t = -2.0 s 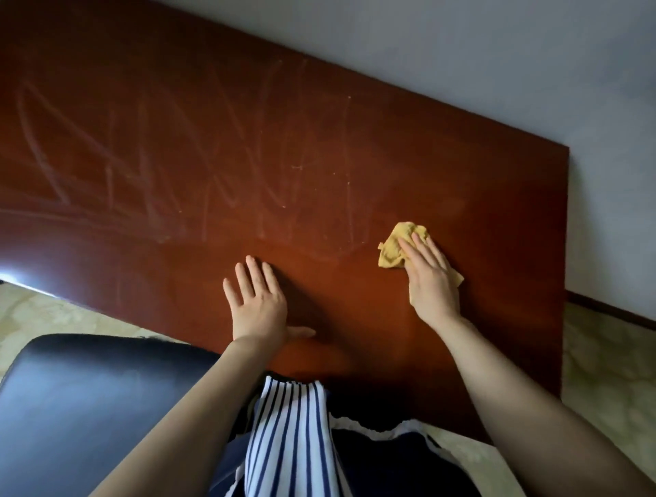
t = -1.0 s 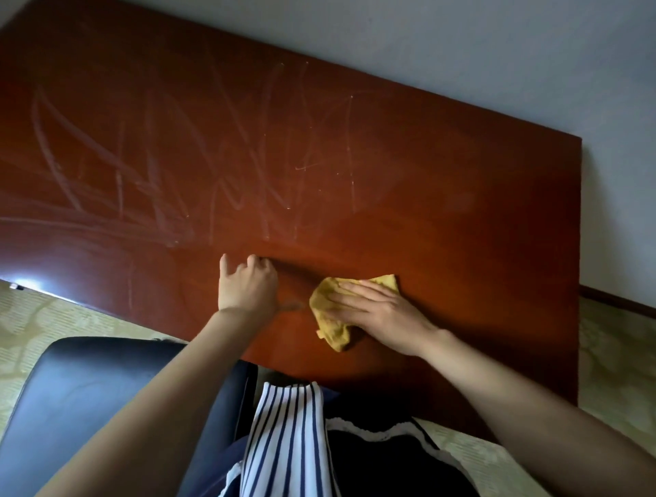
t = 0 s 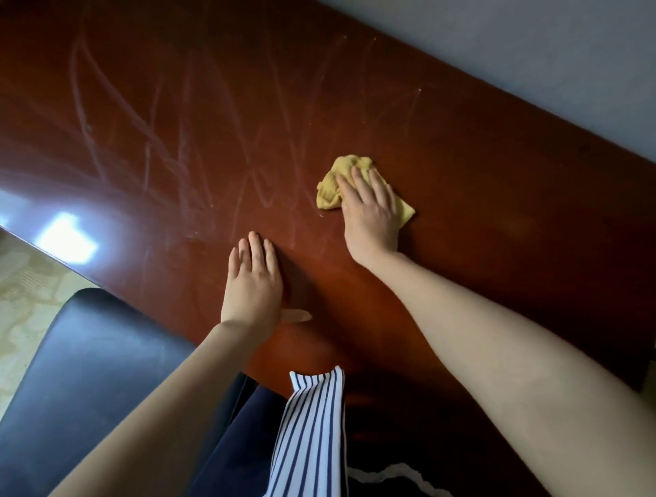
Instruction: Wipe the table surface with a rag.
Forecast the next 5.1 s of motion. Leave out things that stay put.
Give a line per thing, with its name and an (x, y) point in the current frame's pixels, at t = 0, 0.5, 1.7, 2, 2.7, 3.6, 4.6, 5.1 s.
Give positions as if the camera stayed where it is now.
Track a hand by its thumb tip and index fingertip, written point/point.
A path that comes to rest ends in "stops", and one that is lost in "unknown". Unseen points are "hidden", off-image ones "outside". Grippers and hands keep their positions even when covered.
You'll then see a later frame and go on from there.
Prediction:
yellow rag: (356, 189) (296, 291) (375, 214) (420, 271) (436, 69) (521, 147) (354, 71) (482, 170)
left hand: (313, 311)/(264, 234) (271, 295)/(258, 233) (326, 180)/(319, 149) (367, 163)/(354, 129) (366, 150)/(353, 115) (368, 147)/(352, 115) (363, 147)/(351, 113) (366, 148)/(357, 118)
right hand: (349, 202)/(342, 172) (290, 313)/(270, 290) (382, 230)/(354, 214) (450, 274)/(403, 276) (428, 75)/(424, 49) (517, 164)/(510, 138) (345, 84)/(330, 67) (470, 184)/(467, 161)

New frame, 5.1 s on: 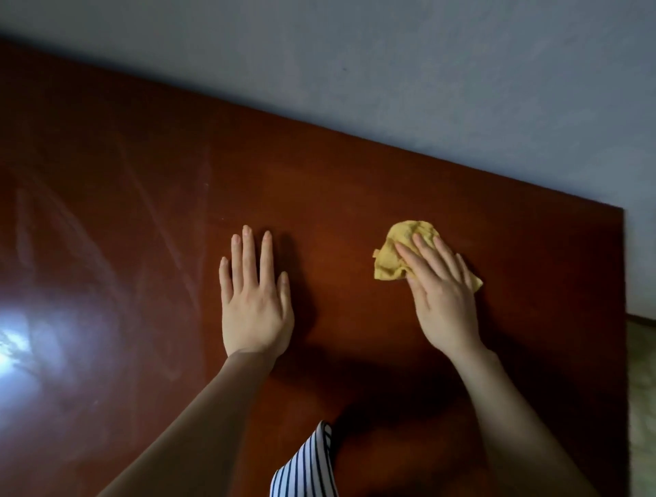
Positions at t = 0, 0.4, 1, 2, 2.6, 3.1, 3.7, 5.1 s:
yellow rag: (416, 254) (467, 183) (379, 243) (477, 268) (470, 231) (460, 413) outside outside
left hand: (280, 269)/(261, 232) (282, 271)/(264, 234) (295, 276)/(266, 234) (367, 404)/(356, 286) (369, 405)/(365, 288) (386, 488)/(400, 378) outside/(456, 496) outside
right hand: (408, 273)/(398, 245) (456, 188)/(456, 160) (367, 263)/(354, 235) (472, 282)/(457, 258) (455, 245)/(448, 216) (438, 435)/(433, 395) outside outside

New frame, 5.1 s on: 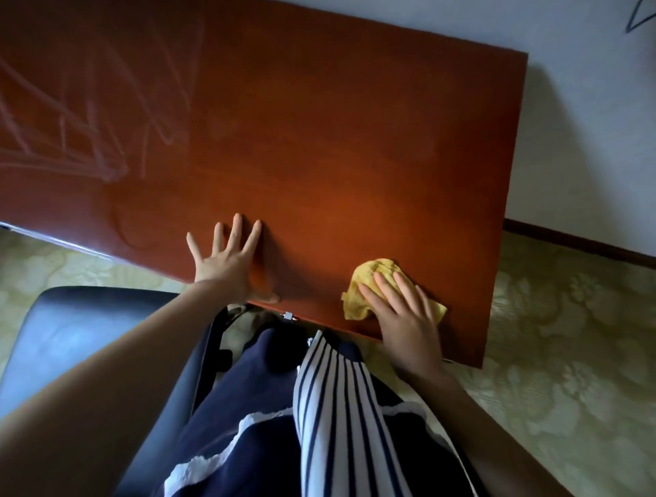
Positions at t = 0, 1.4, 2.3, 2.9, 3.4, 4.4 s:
yellow rag: (384, 292) (128, 239) (181, 223) (223, 103) (129, 195) (100, 129)
left hand: (282, 300)/(258, 217) (89, 296)/(27, 264) (116, 231)/(53, 193) (135, 232)/(70, 190) (128, 234)/(67, 189) (44, 267)/(12, 233)
right hand: (382, 313)/(365, 284) (131, 257)/(100, 240) (185, 239)/(160, 232) (215, 110)/(209, 93) (126, 209)/(104, 201) (93, 141)/(78, 131)

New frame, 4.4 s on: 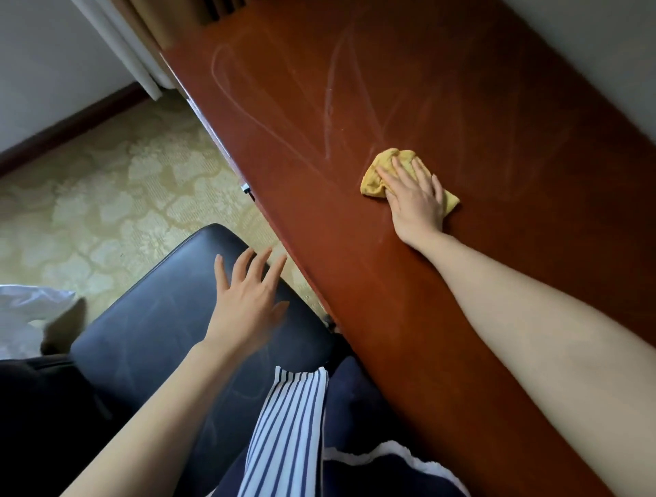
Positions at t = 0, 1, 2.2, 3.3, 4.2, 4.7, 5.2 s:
yellow rag: (402, 180) (415, 398) (541, 412) (450, 276) (584, 180) (463, 194) (563, 214)
left hand: (286, 297)/(283, 247) (425, 374)/(427, 398) (497, 348)/(504, 336) (430, 246)/(427, 192) (428, 221)/(457, 141) (430, 183)/(451, 141) (468, 202)/(500, 148)
right hand: (387, 188)/(379, 166) (426, 402)/(426, 359) (500, 412)/(523, 388) (427, 291)/(430, 262) (560, 171)/(582, 159) (440, 213)/(442, 182) (539, 229)/(549, 197)

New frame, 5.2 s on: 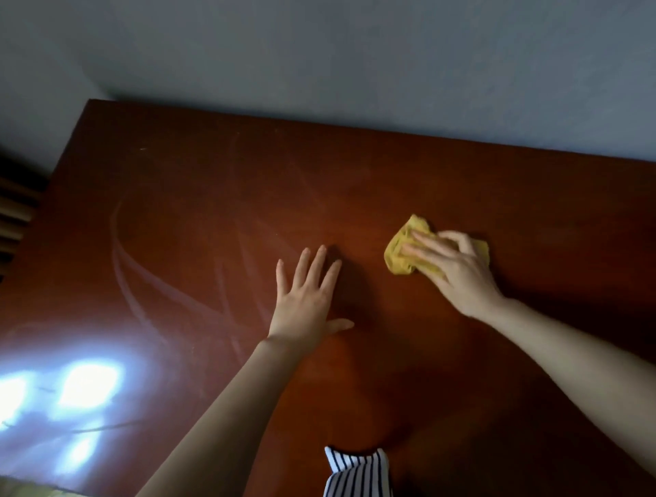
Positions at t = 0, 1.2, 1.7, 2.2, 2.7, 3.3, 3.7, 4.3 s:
yellow rag: (425, 249) (452, 286) (561, 193) (438, 213) (435, 269) (387, 146) (315, 215) (363, 410)
left hand: (354, 313)/(334, 248) (406, 260)/(378, 215) (433, 277)/(389, 212) (416, 274)/(378, 209) (394, 312)/(373, 231) (336, 298)/(328, 237) (306, 303)/(276, 237) (312, 401)/(268, 319)
right hand: (421, 272)/(404, 245) (449, 312)/(431, 283) (541, 197)/(548, 171) (417, 230)/(420, 201) (437, 293)/(417, 262) (366, 151)/(372, 130) (299, 234)/(291, 209) (352, 453)/(331, 414)

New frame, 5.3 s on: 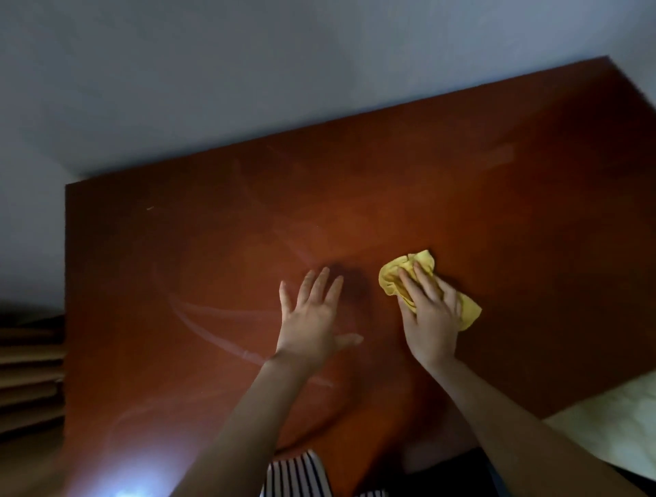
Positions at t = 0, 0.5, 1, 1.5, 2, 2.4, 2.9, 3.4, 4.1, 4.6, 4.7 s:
yellow rag: (421, 288) (420, 282) (410, 195) (384, 264) (333, 391) (347, 337) (386, 275) (309, 432) outside (369, 443) (396, 428)
left hand: (362, 330)/(338, 266) (376, 314)/(359, 248) (379, 288)/(360, 240) (336, 349)/(323, 287) (308, 400)/(295, 329) (302, 380)/(280, 315) (283, 422)/(263, 342) outside/(113, 466) outside/(94, 486) outside/(97, 486) outside/(97, 486)
right hand: (397, 299)/(402, 272) (409, 297)/(403, 272) (391, 202)/(389, 181) (364, 281)/(361, 254) (311, 415)/(309, 375) (341, 358)/(327, 334) (370, 288)/(369, 260) (288, 444)/(294, 405) outside (362, 462)/(357, 420) (382, 440)/(384, 401)

